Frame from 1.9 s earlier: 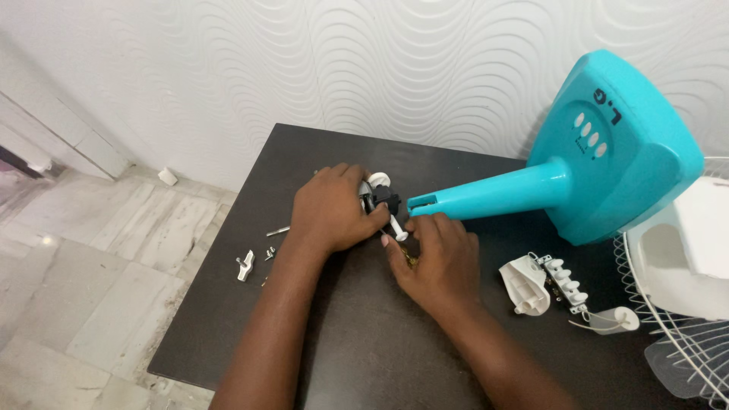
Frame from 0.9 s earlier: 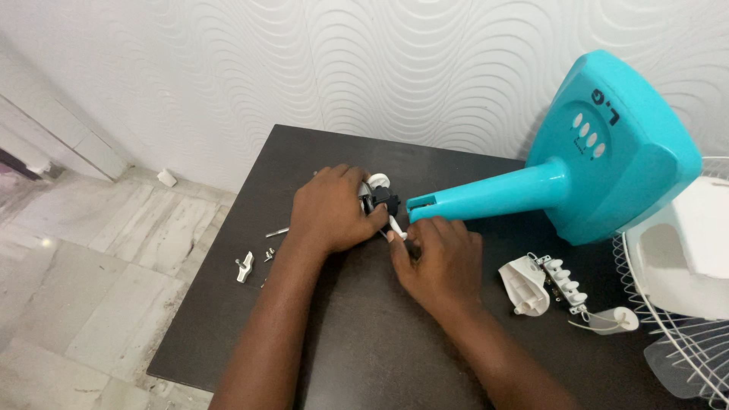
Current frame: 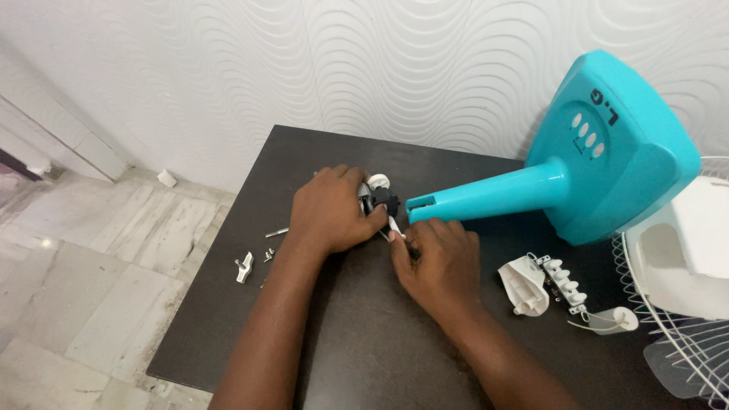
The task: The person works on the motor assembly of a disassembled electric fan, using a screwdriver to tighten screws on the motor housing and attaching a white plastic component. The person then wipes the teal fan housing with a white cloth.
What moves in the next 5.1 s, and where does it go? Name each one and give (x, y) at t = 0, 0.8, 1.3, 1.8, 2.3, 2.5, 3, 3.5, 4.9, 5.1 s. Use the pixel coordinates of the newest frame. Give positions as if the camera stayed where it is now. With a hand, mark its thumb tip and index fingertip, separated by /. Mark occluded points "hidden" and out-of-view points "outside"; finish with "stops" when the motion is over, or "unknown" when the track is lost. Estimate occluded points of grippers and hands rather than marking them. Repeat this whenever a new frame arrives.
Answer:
grey metal fan motor assembly: (371, 199) (371, 200) (370, 200) (369, 200) (370, 201) (370, 200) (367, 199) (361, 199) (348, 204) (345, 203)
left hand: (382, 211)/(361, 179) (384, 206)/(363, 183) (383, 207)/(362, 183) (383, 207)/(363, 182) (382, 210)/(361, 184) (383, 207)/(363, 181) (382, 206)/(362, 179) (377, 191)/(362, 178) (346, 169)/(326, 163) (340, 168)/(327, 171)
right hand: (393, 239)/(408, 242) (389, 242)/(406, 241) (393, 243)/(409, 244) (392, 249)/(399, 233) (389, 246)/(407, 242) (389, 247)/(404, 236) (388, 251)/(405, 236) (389, 245)/(411, 249) (392, 265)/(407, 259) (393, 268)/(406, 259)

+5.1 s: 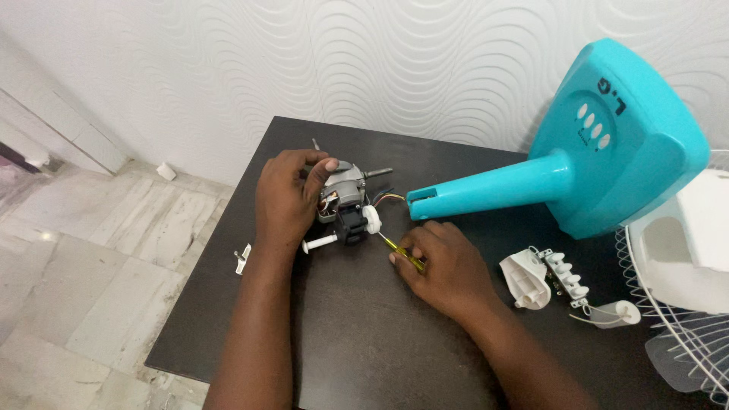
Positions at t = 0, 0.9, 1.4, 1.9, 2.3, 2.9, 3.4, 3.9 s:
grey metal fan motor assembly: (344, 197) (337, 195) (338, 195) (335, 192) (328, 186) (327, 186) (329, 177) (329, 177)
yellow-handled screwdriver: (402, 252) (392, 249) (392, 248) (396, 249) (398, 250) (394, 247) (405, 256) (425, 268)
left hand: (339, 161)/(326, 164) (338, 169)/(316, 158) (334, 174)/(320, 159) (323, 179)/(321, 159) (318, 170)/(309, 148) (295, 150)/(305, 153) (399, 191)/(390, 188) (413, 203)/(410, 186)
right hand: (393, 262)/(406, 254) (393, 255)/(407, 254) (395, 255)/(407, 255) (404, 258)/(405, 253) (402, 256)/(405, 251) (404, 248)/(405, 238) (417, 232)/(423, 204) (445, 218)/(455, 178)

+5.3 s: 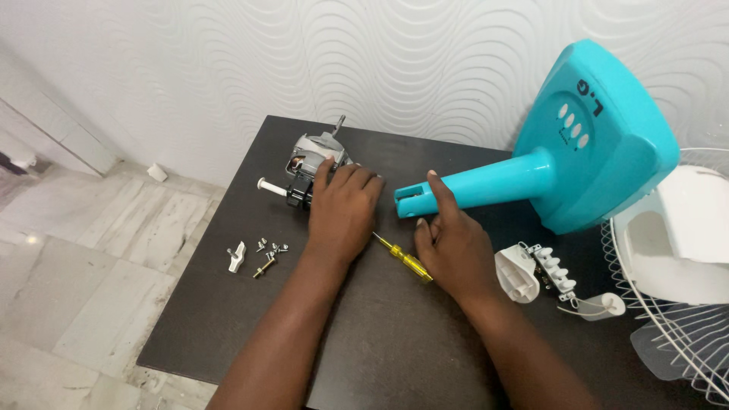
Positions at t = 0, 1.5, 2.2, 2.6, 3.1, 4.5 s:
white plastic neck bracket: (517, 274) (523, 267) (514, 264) (512, 258) (498, 253) (419, 212)
left hand: (369, 191)/(379, 178) (426, 221)/(432, 193) (428, 223)/(434, 197) (457, 256)/(465, 245) (467, 268)/(467, 251) (422, 222)/(413, 215)
right hand: (420, 226)/(435, 173) (536, 246)/(547, 240) (508, 262)/(520, 241) (513, 263)/(525, 243) (506, 260)/(516, 249) (423, 241)/(429, 224)

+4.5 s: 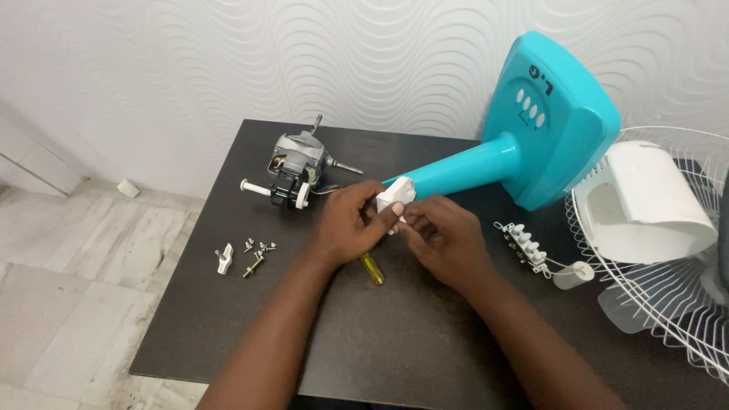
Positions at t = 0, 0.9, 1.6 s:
white plastic neck bracket: (394, 199) (375, 194) (377, 200)
left hand: (397, 209)/(390, 204) (358, 176)/(365, 175) (360, 184)/(384, 181)
right hand: (400, 226)/(404, 210) (446, 198)/(458, 200) (459, 188)/(477, 184)

